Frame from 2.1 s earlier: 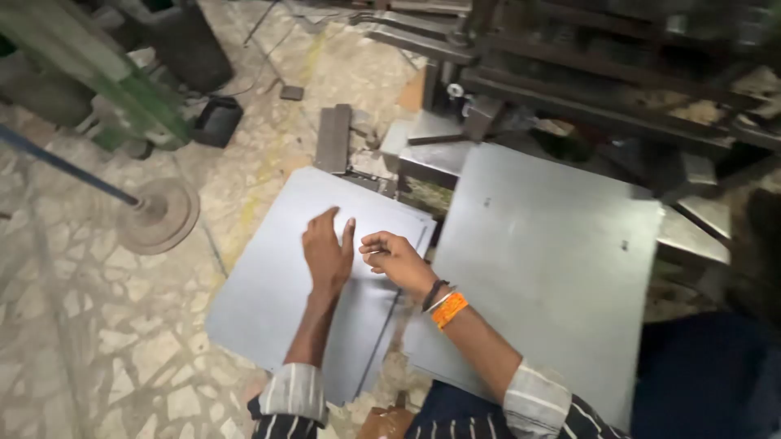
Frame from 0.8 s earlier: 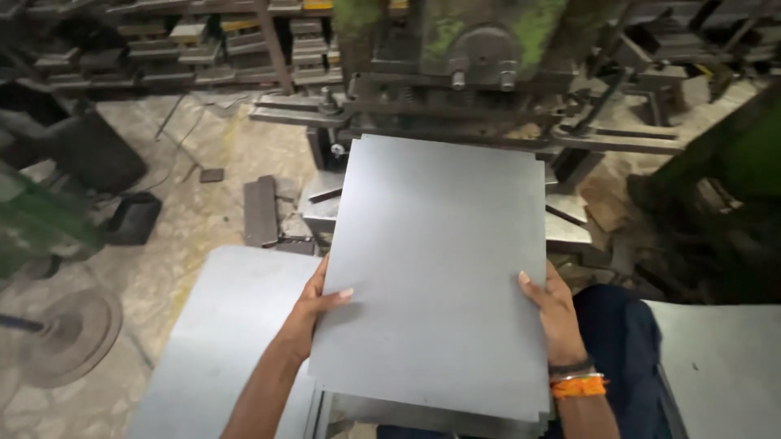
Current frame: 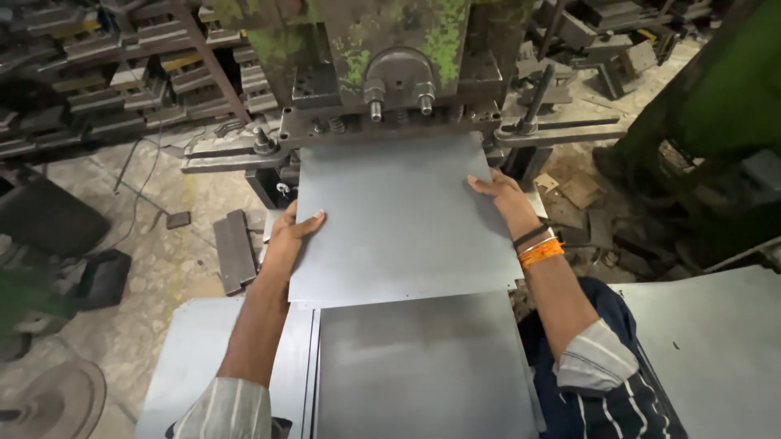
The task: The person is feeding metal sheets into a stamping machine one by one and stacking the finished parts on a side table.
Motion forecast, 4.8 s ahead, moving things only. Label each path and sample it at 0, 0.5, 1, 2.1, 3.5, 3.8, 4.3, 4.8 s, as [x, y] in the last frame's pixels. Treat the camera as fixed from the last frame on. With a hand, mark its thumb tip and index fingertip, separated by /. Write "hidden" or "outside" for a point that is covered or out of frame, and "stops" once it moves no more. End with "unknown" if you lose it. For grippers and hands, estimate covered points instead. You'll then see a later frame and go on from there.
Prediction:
grey metal sheet: [400, 217] [397, 214] [398, 217] [402, 349] [427, 406] stops
grey metal sheet: [207, 366] [207, 366] [207, 366] [207, 366] [225, 413] [376, 326] [413, 249] [412, 233]
left hand: [321, 218]/[315, 200] [320, 215]/[313, 199] [320, 217]/[313, 202] [318, 373]/[291, 337] [108, 390]/[115, 400] [273, 334]/[272, 302] [350, 251]/[329, 240] [340, 228]/[328, 214]
right hand: [467, 181]/[470, 172] [470, 181]/[472, 173] [465, 184]/[467, 179] [483, 327]/[491, 290] [326, 335]/[320, 324] [456, 302]/[464, 274] [491, 210]/[498, 209] [479, 190]/[484, 186]

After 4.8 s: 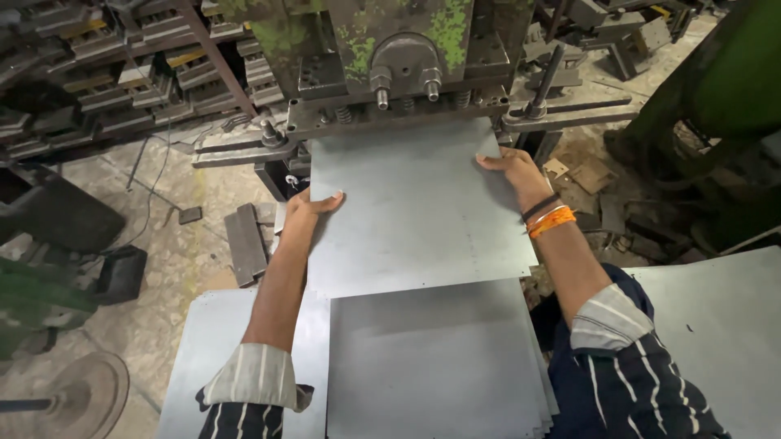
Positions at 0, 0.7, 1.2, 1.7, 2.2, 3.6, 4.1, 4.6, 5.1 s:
grey metal sheet: [415, 204] [415, 202] [412, 204] [421, 245] [430, 368] stops
grey metal sheet: [220, 360] [220, 360] [220, 360] [220, 360] [220, 360] [371, 293] [411, 208] stops
left hand: [343, 199]/[332, 187] [339, 194]/[331, 187] [339, 191]/[331, 188] [355, 260]/[337, 251] [309, 334]/[273, 312] [256, 294]/[269, 278] [342, 203]/[331, 192] [340, 198]/[330, 188] [337, 196]/[328, 186]
right hand: [481, 160]/[487, 156] [480, 160]/[485, 156] [475, 159]/[481, 157] [489, 223]/[496, 197] [492, 299]/[514, 262] [453, 267]/[456, 248] [493, 169]/[495, 166] [488, 165]/[491, 161] [484, 168]/[489, 166]

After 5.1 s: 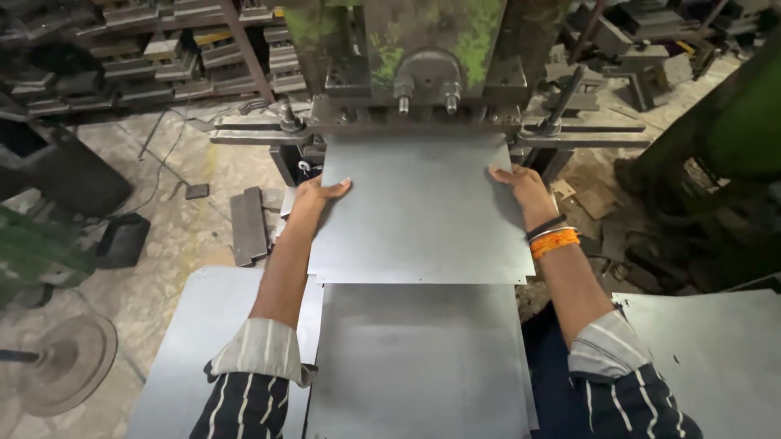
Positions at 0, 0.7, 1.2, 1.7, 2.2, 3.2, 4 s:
grey metal sheet: [419, 207] [418, 283] [443, 338] stops
grey metal sheet: [210, 341] [210, 341] [210, 341] [200, 410] [356, 318] [439, 217] [436, 213]
left hand: [350, 185]/[341, 174] [350, 294]/[327, 266] [271, 317]/[246, 303] [117, 359]/[100, 368] [245, 278]/[254, 280] [371, 197]/[360, 187] [370, 193]/[359, 184]
right hand: [494, 172]/[499, 171] [491, 269]/[507, 237] [340, 339]/[334, 313] [277, 363]/[274, 342] [464, 285]/[446, 280] [517, 182]/[520, 172] [510, 179]/[517, 182]

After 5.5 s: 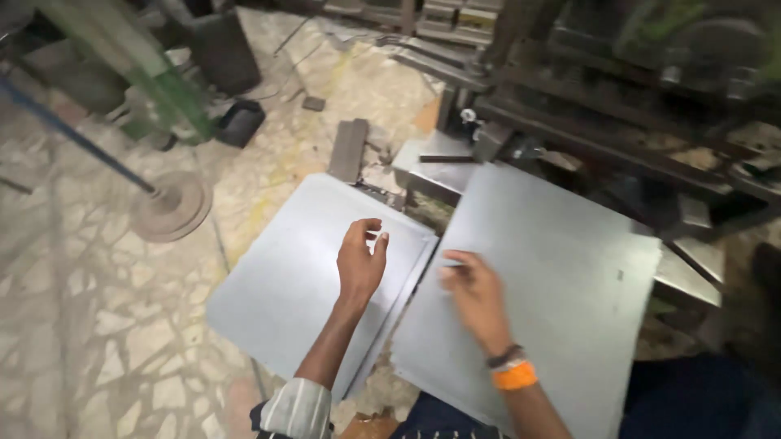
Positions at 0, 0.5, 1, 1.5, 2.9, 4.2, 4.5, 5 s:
grey metal sheet: [311, 287] [280, 290] [362, 264] [573, 251] [586, 196] [551, 303] [540, 310] [527, 314]
stack of punched metal sheets: [537, 307] [537, 307] [537, 307] [537, 307] [537, 307] [537, 307] [526, 314] [512, 317]
left hand: [386, 237]/[380, 225] [238, 236]/[219, 254] [266, 200]/[274, 211] [471, 216]/[465, 181] [491, 151]/[483, 148] [451, 259]/[445, 223] [460, 248]/[437, 234] [444, 254]/[426, 258]
right hand: [445, 270]/[447, 255] [344, 280]/[351, 260] [452, 289]/[442, 272] [647, 268]/[652, 251] [662, 188]/[663, 185] [610, 313]/[633, 302] [618, 307]/[629, 308] [598, 314]/[602, 297]

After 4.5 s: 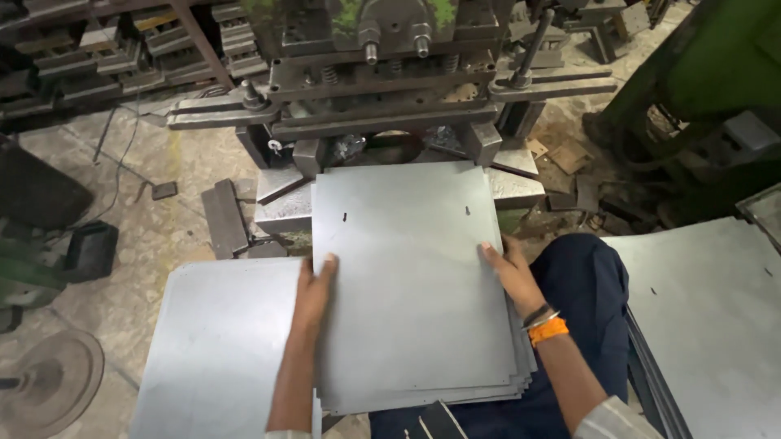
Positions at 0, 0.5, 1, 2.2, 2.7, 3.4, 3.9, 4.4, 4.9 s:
grey metal sheet: [412, 280] [403, 289] [432, 307] [675, 348] [680, 349] [717, 370] [717, 376] [712, 340] [712, 340]
stack of punched metal sheets: [415, 287] [399, 295] [406, 307] [653, 350] [662, 351] [701, 372] [708, 377] [712, 343] [712, 343]
left hand: [334, 258]/[314, 254] [329, 268]/[321, 279] [338, 282]/[327, 296] [615, 279]/[560, 284] [617, 292]/[572, 287] [614, 275]/[560, 272] [597, 278]/[541, 268] [603, 212]/[563, 210] [315, 238]/[315, 236]
right hand: [481, 242]/[496, 236] [468, 257]/[471, 239] [494, 278]/[487, 253] [766, 318]/outside [780, 291]/[772, 311] [619, 227]/[627, 245] [613, 230]/[619, 249] [632, 206]/[629, 216] [351, 259]/[345, 261]

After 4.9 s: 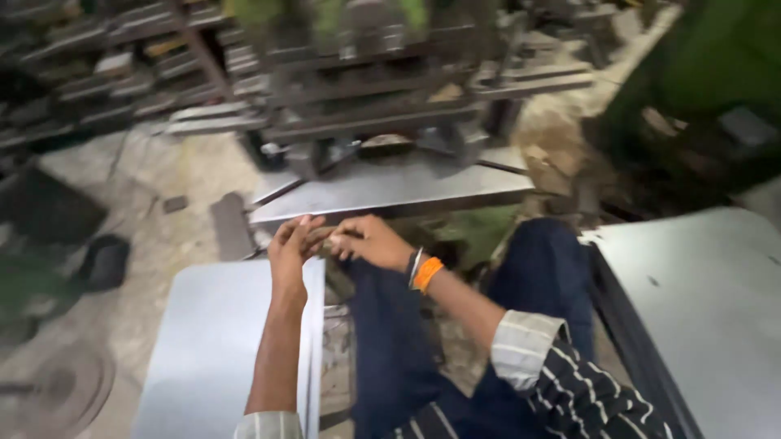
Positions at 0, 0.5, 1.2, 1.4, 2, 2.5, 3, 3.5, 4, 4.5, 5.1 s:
grey metal sheet: [220, 348] [220, 348] [200, 354] [250, 318] [387, 217] [393, 188] [393, 176] [391, 171] [393, 178] [391, 185] [407, 289]
left hand: [305, 221]/[305, 221] [201, 312]/[155, 314] [113, 333]/[113, 353] [166, 290]/[167, 304] [310, 234]/[299, 209] [317, 199]/[308, 185] [326, 174]/[317, 162] [325, 170]/[317, 162] [324, 172]/[316, 167] [330, 195]/[312, 187] [345, 297]/[334, 283]
right hand: [337, 239]/[333, 242] [273, 320]/[283, 299] [274, 327]/[280, 267] [308, 272]/[354, 212] [469, 186]/[472, 177] [459, 155]/[464, 142] [468, 135]/[470, 130] [458, 133]/[461, 130] [464, 135]/[466, 132] [456, 149]/[471, 135] [472, 263]/[478, 248]

